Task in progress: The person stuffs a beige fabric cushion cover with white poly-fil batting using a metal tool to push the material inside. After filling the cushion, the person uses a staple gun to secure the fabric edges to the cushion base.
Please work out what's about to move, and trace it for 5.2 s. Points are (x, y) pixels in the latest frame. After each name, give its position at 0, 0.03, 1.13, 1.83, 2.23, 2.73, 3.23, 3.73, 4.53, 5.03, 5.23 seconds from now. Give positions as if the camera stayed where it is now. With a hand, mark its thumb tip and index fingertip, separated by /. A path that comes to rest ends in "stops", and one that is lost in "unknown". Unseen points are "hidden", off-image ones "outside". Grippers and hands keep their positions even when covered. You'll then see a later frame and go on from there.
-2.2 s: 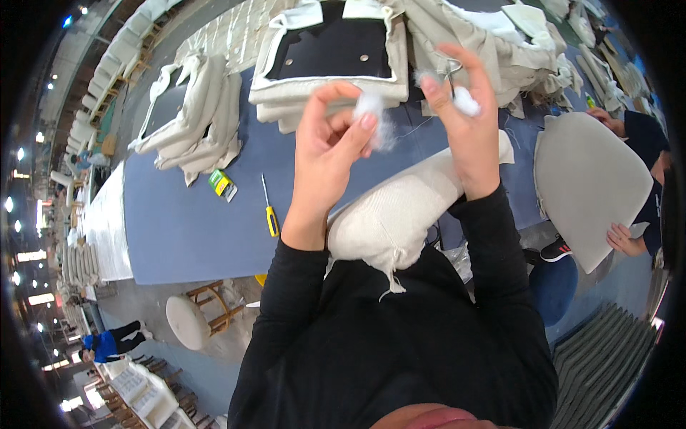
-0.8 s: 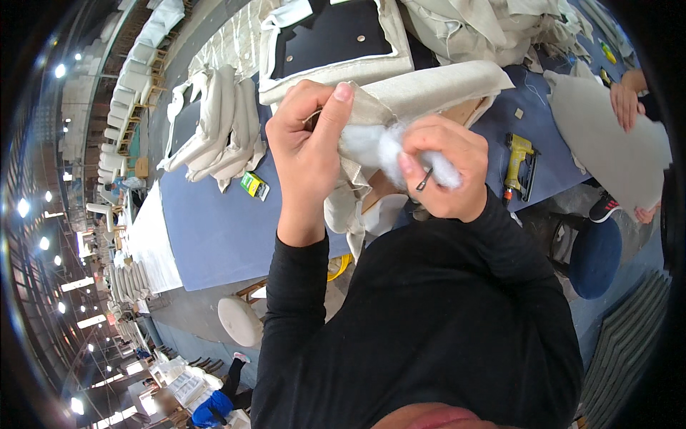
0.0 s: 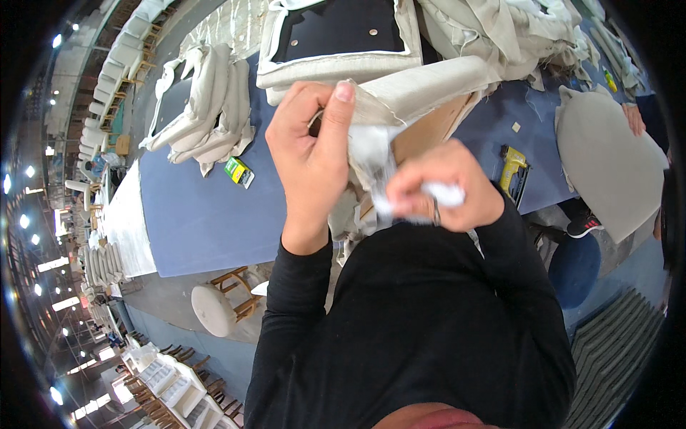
beige fabric-covered seat cushion: (407, 120) (405, 123) (428, 118) (404, 99) (372, 131) (382, 134) (386, 132) stops
thin metal stuffing tool: (435, 212) (434, 221) (516, 105) (419, 130) (401, 244) (383, 192) (375, 185) (377, 183) (377, 184) (386, 191) (374, 190)
wad of white poly-fil batting: (444, 195) (442, 203) (506, 124) (434, 146) (420, 260) (431, 221) (417, 202) (420, 199) (410, 198) (428, 208) (416, 206)
left hand: (347, 89)/(340, 107) (343, 87)/(337, 105) (400, 158)/(393, 120) (375, 134)/(367, 94) (327, 136)/(313, 114) (320, 142)/(323, 142) (327, 149)/(333, 145) (323, 149)/(328, 143) (337, 170)/(344, 161) (321, 143)/(327, 138) (323, 145)/(329, 140)
right hand: (399, 208)/(391, 195) (401, 221)/(394, 210) (495, 99)/(484, 83) (384, 157)/(396, 117) (413, 265)/(403, 267) (414, 224)/(406, 208) (396, 205)/(398, 213) (399, 200)/(401, 212) (388, 197)/(389, 210) (406, 209)/(408, 222) (394, 205)/(398, 220)

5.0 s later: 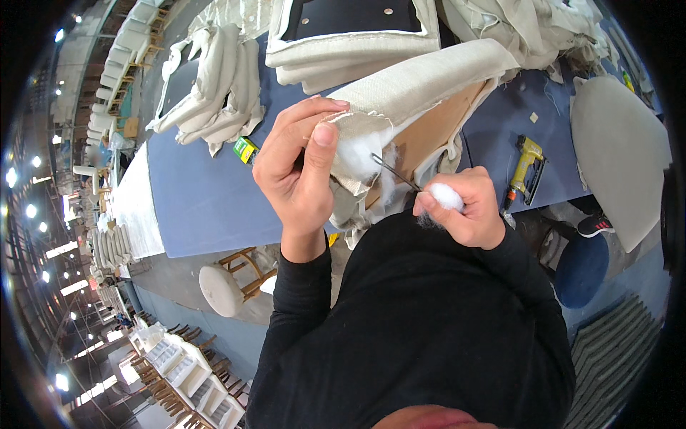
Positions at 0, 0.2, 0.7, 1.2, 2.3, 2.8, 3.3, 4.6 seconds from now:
beige fabric-covered seat cushion: (407, 118) (409, 116) (414, 117) (449, 173) (435, 176) (435, 186) (439, 192) (451, 191)
thin metal stuffing tool: (401, 177) (388, 175) (418, 187) hidden hidden hidden hidden hidden
wad of white poly-fil batting: (445, 197) (432, 194) (448, 200) (526, 257) (515, 258) (511, 249) (512, 270) (556, 249)
left hand: (331, 123)/(338, 118) (334, 125)/(341, 120) (373, 199)/(369, 162) (433, 257)/(428, 144) (421, 251)/(416, 146) (413, 258)/(414, 158) (429, 263)/(430, 169) (420, 269)/(436, 188)
right hand: (421, 197)/(423, 210) (409, 192)/(412, 208) (422, 201)/(425, 208) (488, 263)/(493, 258) (487, 268)/(480, 262) (476, 262)/(480, 249) (483, 277)/(477, 272) (543, 263)/(533, 250)

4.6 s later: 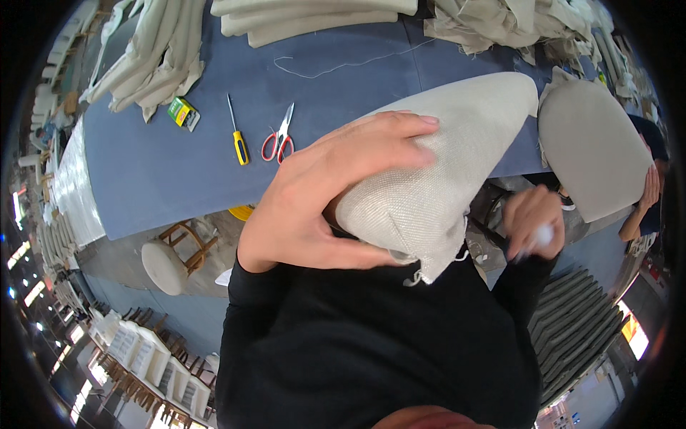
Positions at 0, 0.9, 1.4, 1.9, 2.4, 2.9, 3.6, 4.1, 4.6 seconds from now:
beige fabric-covered seat cushion: (445, 166) (478, 157) (450, 123) (387, 93) (423, 130) (456, 119) (454, 135) (476, 154) (476, 178)
thin metal stuffing tool: hidden (563, 131) (498, 149) (410, 177) hidden hidden hidden hidden hidden
wad of white poly-fil batting: (541, 236) (558, 168) (531, 203) (444, 203) (492, 239) (513, 255) (510, 268) (546, 147) (559, 180)
left hand: (398, 257)/(431, 162) (413, 273)/(464, 243) (361, 177)/(388, 92) (295, 156)/(301, 74) (377, 229)/(377, 139) (402, 238)/(421, 180) (398, 256)/(421, 202) (423, 257)/(474, 221) (430, 271)/(503, 226)
right hand: (526, 248)/(516, 234) (551, 157)/(527, 148) (506, 198)/(496, 188) (415, 196)/(425, 193) (453, 240)/(461, 237) (473, 259)/(479, 263) (473, 280)/(481, 278) (526, 134)/(503, 105) (555, 168)/(525, 155)

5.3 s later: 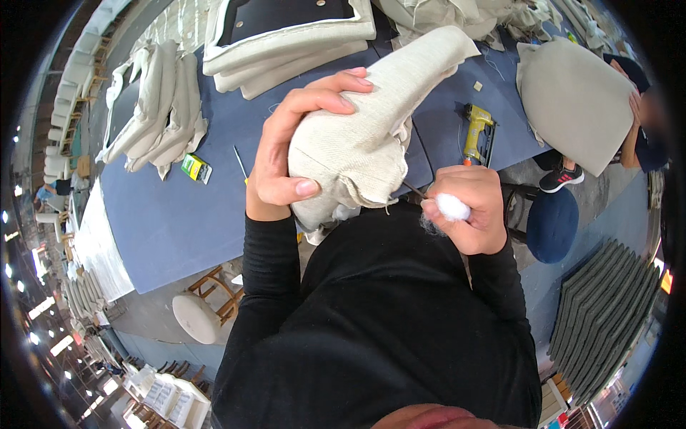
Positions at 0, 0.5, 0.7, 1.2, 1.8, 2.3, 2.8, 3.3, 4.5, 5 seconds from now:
beige fabric-covered seat cushion: (370, 129) (390, 147) (406, 151) (396, 136) (384, 137) (395, 141) (406, 138) (403, 136) (434, 126) (421, 115)
thin metal stuffing tool: (416, 191) hidden hidden hidden hidden hidden hidden hidden (527, 88) (517, 86)
wad of white poly-fil batting: (451, 207) (476, 230) (486, 240) (492, 263) (497, 264) (514, 256) (502, 247) (555, 225) (530, 118) (519, 118)
left hand: (310, 195)/(347, 105) (359, 225)/(393, 141) (377, 234)/(413, 156) (381, 250)/(415, 175) (382, 246)/(414, 170) (391, 246)/(426, 175) (392, 244)/(378, 167) (378, 233)/(382, 180) (449, 209)/(469, 132) (424, 210)/(445, 142)
right hand: (421, 209)/(434, 208) (443, 235)/(451, 230) (454, 246)/(461, 242) (467, 267)/(463, 258) (465, 268)/(467, 251) (475, 266)/(486, 257) (461, 265)/(479, 255) (536, 242)/(535, 243) (522, 111)/(496, 122) (508, 107)/(482, 120)

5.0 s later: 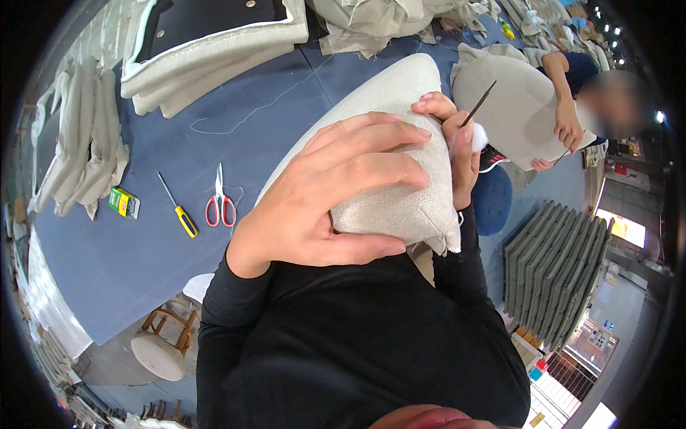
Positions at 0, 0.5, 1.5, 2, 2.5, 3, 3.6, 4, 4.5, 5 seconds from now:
beige fabric-covered seat cushion: (381, 145) (377, 151) (342, 161) (342, 161) (342, 161) (342, 161) (342, 161) (342, 161) (342, 161) (345, 121)
thin metal stuffing tool: (478, 105) (465, 101) (369, 84) (299, 83) (323, 111) (247, 104) (191, 115) (268, 34) (282, 15) outside
wad of white poly-fil batting: (478, 137) (467, 134) (411, 78) (397, 49) (395, 60) (405, 39) (317, 91) (336, 66) (363, 35) outside
small tuft of white poly-fil: hidden hidden hidden hidden hidden (310, 59) (261, 67) (275, 57) (295, 45) outside
left hand: (392, 248)/(417, 185) (370, 250)/(390, 198) (336, 111)/(334, 66) (354, 64)/(340, 69) (373, 88)/(351, 99) (308, 65)/(308, 69) (254, 67)/(254, 50) (150, 79)/(154, 54) (304, 58)/(247, 33) (363, 190)/(384, 138)
right hand: (469, 129)/(436, 138) (461, 129)/(417, 119) (378, 97)/(375, 89) (424, 28)/(372, 43) (387, 43)/(374, 51) (390, 44)/(385, 28) (295, 129)/(269, 90) (322, 68)/(310, 76) (311, 49)/(297, 46) outside

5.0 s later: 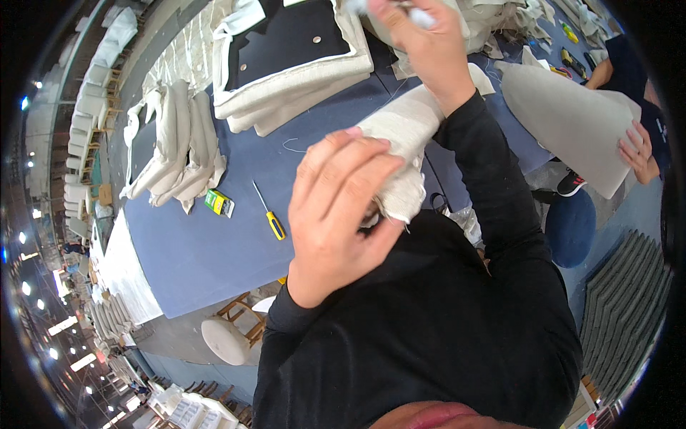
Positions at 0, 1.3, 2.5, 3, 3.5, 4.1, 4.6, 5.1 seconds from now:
beige fabric-covered seat cushion: (402, 145) (366, 141) (373, 130) (373, 132) (431, 184) (433, 186) (432, 179) (444, 183)
thin metal stuffing tool: (401, 5) (366, 176) (364, 186) (368, 183) (414, 219) (465, 264) (553, 168) (500, 113)
wad of white poly-fil batting: (421, 18) (422, 213) (420, 225) (424, 226) (493, 285) (507, 281) (528, 207) hidden
left hand: (393, 203)/(394, 159) (304, 127)/(302, 129) (313, 138)/(314, 129) (340, 173)/(317, 127) (401, 260)/(401, 158) (403, 267)/(398, 220) (398, 263)/(397, 226) (422, 255)/(463, 224)
right hand: (374, 12)/(374, 11) (392, 199)/(387, 193) (391, 212)/(388, 211) (396, 206)/(392, 206) (464, 265)/(460, 256) (474, 270)/(466, 261) (547, 189)/(530, 193) (496, 140)/(462, 131)

